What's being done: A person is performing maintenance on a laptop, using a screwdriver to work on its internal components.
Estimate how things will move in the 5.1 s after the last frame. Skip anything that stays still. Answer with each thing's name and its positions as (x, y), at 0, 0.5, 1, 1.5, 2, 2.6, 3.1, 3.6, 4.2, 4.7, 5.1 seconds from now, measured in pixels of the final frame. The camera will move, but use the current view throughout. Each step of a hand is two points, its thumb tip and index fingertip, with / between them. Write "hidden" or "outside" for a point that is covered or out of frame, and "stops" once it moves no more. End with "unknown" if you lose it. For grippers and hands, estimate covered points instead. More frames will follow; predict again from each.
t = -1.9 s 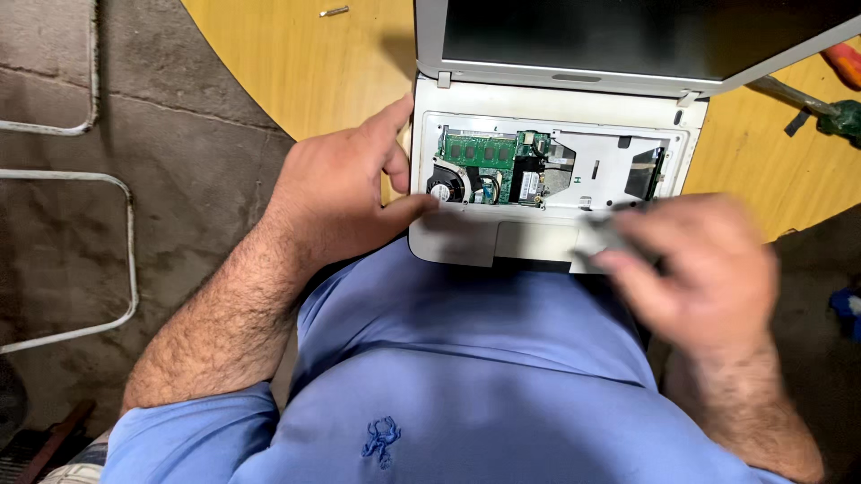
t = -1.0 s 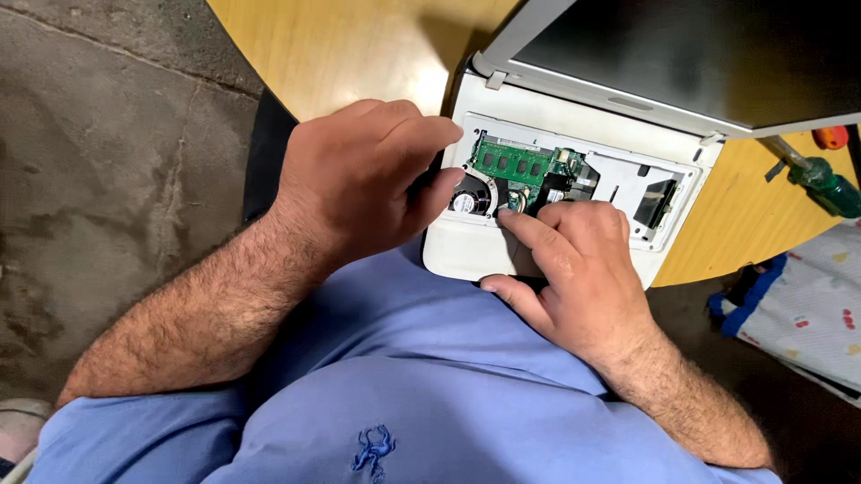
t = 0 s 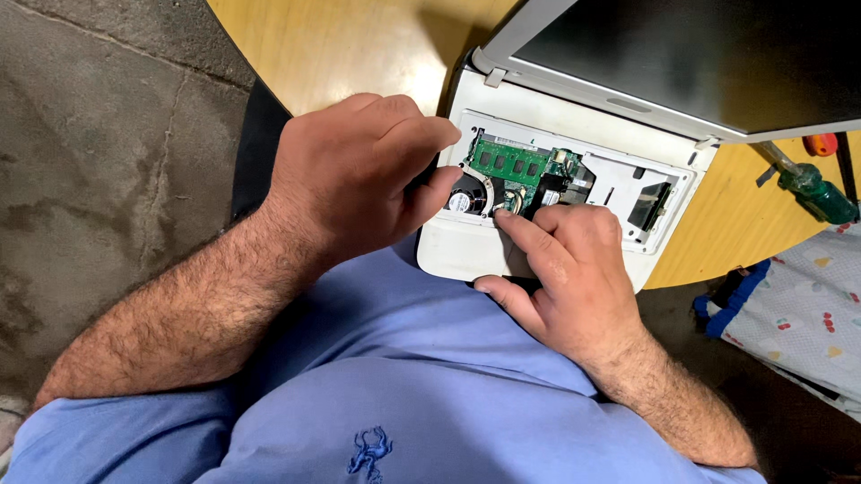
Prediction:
left hand: (443, 154)/(436, 145) (446, 158)/(437, 153) (445, 161)/(435, 152) (448, 160)/(435, 151) (447, 155)/(436, 151) (482, 210)/(473, 225) (489, 250)/(485, 226) (496, 241)/(476, 238) (482, 250)/(482, 232) (484, 242)/(486, 228) (485, 246)/(491, 225)
right hand: (481, 287)/(501, 217) (488, 278)/(501, 226) (484, 281)/(496, 218) (510, 237)/(513, 204) (505, 237)/(513, 199) (508, 240)/(520, 209) (503, 246)/(515, 218) (509, 240)/(520, 214) stops

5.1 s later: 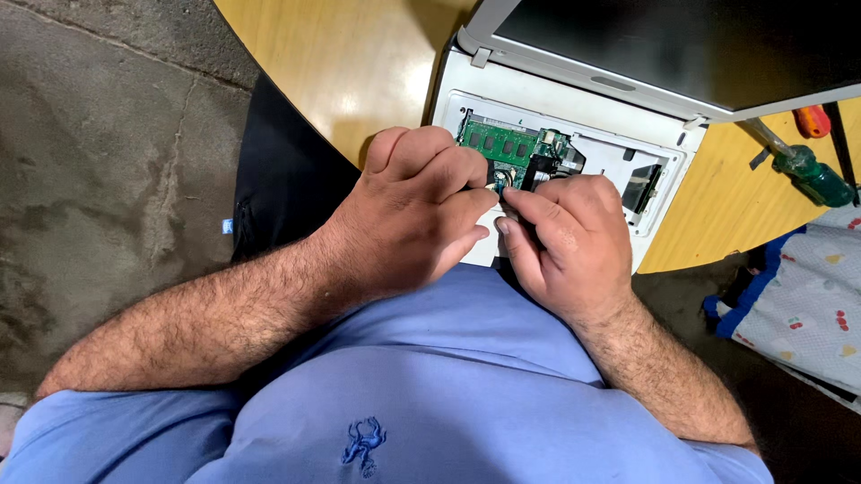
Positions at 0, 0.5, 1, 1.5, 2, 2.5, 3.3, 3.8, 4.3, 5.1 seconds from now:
left hand: (478, 225)/(482, 202) (478, 213)/(481, 204) (475, 218)/(487, 207) (476, 222)/(471, 208) (474, 228)/(467, 213) (479, 212)/(474, 214) (476, 228)/(485, 196) stops
right hand: (504, 216)/(508, 191) (501, 219)/(503, 195) (519, 201)/(515, 190) (508, 174)/(509, 171) (510, 180)/(515, 181) (511, 216)/(510, 200) (505, 217)/(505, 193) stops

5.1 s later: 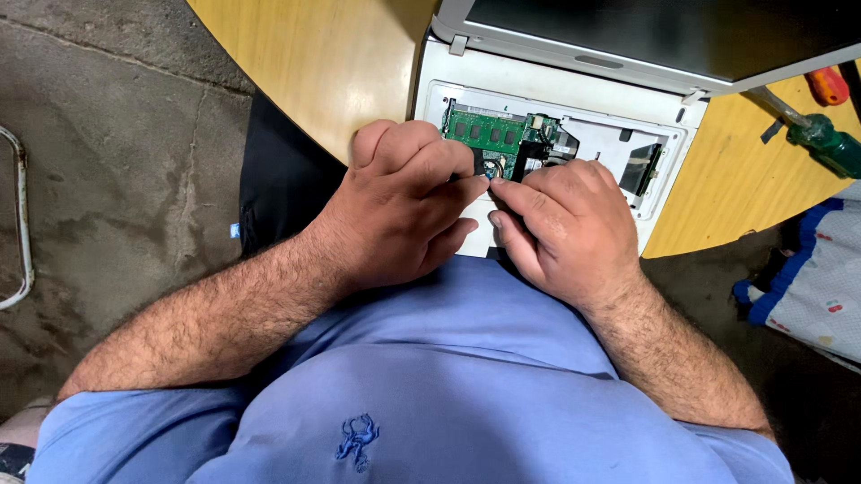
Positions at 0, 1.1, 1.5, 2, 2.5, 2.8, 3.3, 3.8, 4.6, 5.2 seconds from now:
orange and red screwdriver: (826, 85) (826, 85) (826, 85) (826, 85) (826, 85) (826, 85) (826, 85) (826, 85) (724, 235) (610, 245)
left hand: (468, 219)/(476, 187) (470, 213)/(483, 193) (469, 209)/(486, 192) (472, 208)/(486, 188) (480, 211)/(465, 201) (469, 215)/(480, 187) (458, 201)/(455, 178) (457, 151)/(452, 150) (511, 226)/(508, 196) (439, 91)/(436, 82)
right hand: (497, 208)/(496, 186) (499, 211)/(499, 192) (497, 209)/(501, 190) (497, 209)/(500, 190) (495, 209)/(499, 191) (497, 209)/(495, 187) (623, 212)/(626, 204) outside (722, 205)/(733, 215) (590, 247)/(611, 232)

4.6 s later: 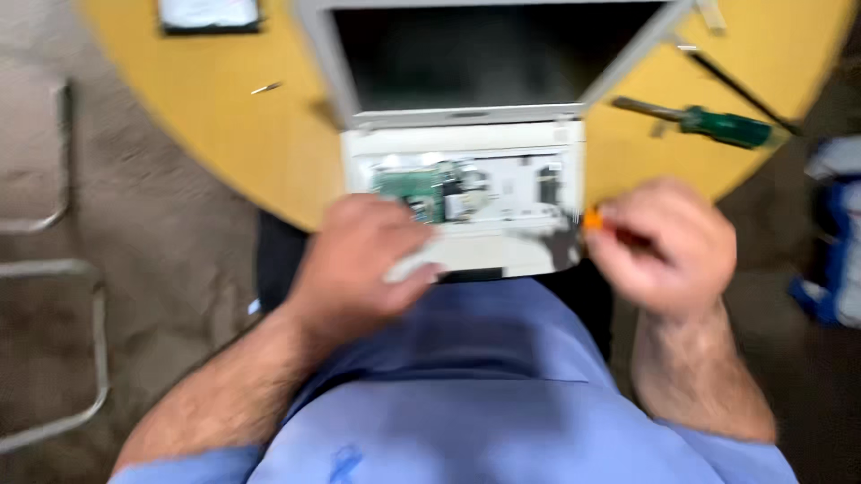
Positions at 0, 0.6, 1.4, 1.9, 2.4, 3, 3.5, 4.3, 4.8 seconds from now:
orange and red screwdriver: (613, 229) (527, 259) (537, 256) (538, 255) (506, 287) (496, 310) (502, 308) (498, 321) (513, 306)
small metal screwdriver bit: hidden hidden hidden hidden (433, 284) (439, 295) (445, 305) (444, 323) (436, 278)
left hand: (429, 259)/(424, 235) (324, 171)/(332, 164) (275, 86)/(266, 93) (260, 79)/(249, 82) (434, 276)/(440, 269) (436, 293)/(447, 302) (435, 295)/(439, 282) (451, 327)/(445, 331) (389, 288)/(378, 250)
right hand: (593, 204)/(607, 210) (505, 263)/(516, 247) (514, 258)/(530, 244) (516, 253)/(532, 241) (494, 288)/(498, 277) (484, 309)/(486, 302) (487, 306)/(487, 296) (482, 324)/(485, 310) (501, 315)/(503, 319)

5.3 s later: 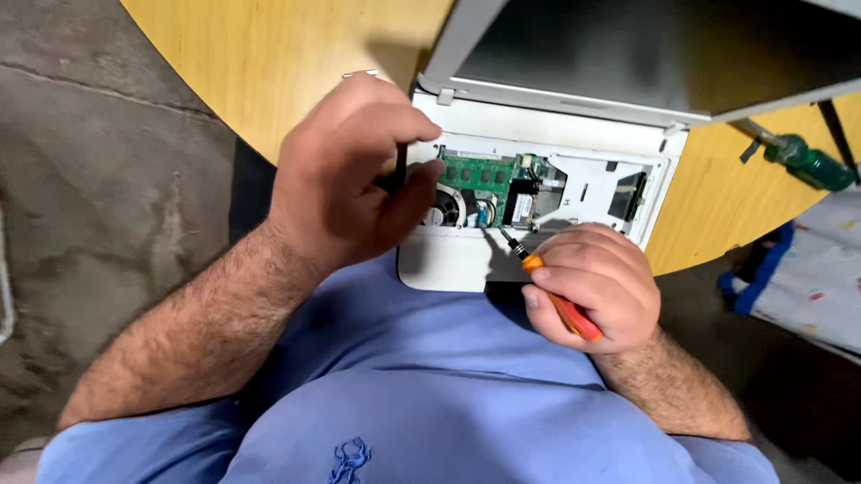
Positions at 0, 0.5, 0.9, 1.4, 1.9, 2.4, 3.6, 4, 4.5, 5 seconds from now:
orange and red screwdriver: (554, 293) (532, 268) (529, 264) (535, 267) (530, 277) (528, 266) stops
small metal screwdriver bit: (504, 233) (485, 220) (484, 217) (489, 219) (485, 227) (485, 220) stops
left hand: (435, 154)/(425, 123) (415, 149)/(416, 153) (421, 151)/(416, 158) (449, 207)/(455, 215) (464, 250)/(455, 214) (466, 248)/(451, 215) (468, 252)/(457, 213) (469, 250)/(460, 212) (473, 250)/(458, 212) (473, 252)/(464, 208)
right hand: (525, 289)/(538, 280) (506, 260)/(518, 254) (500, 259)/(513, 251) (509, 260)/(522, 251) (507, 276)/(508, 266) (510, 267)/(507, 261) stops

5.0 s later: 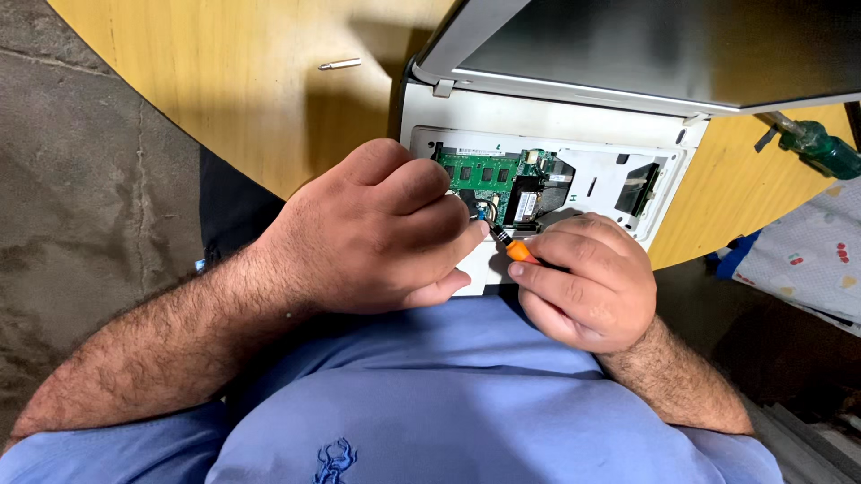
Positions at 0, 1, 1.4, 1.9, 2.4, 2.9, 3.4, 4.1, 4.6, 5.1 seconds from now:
left hand: (480, 267)/(470, 219) (477, 263)/(461, 223) (478, 268)/(462, 226) (479, 267)/(465, 223) (478, 266)/(465, 223) (477, 267)/(471, 225) (478, 271)/(473, 223) (474, 265)/(465, 226) (481, 273)/(460, 230) (468, 228)/(437, 232)

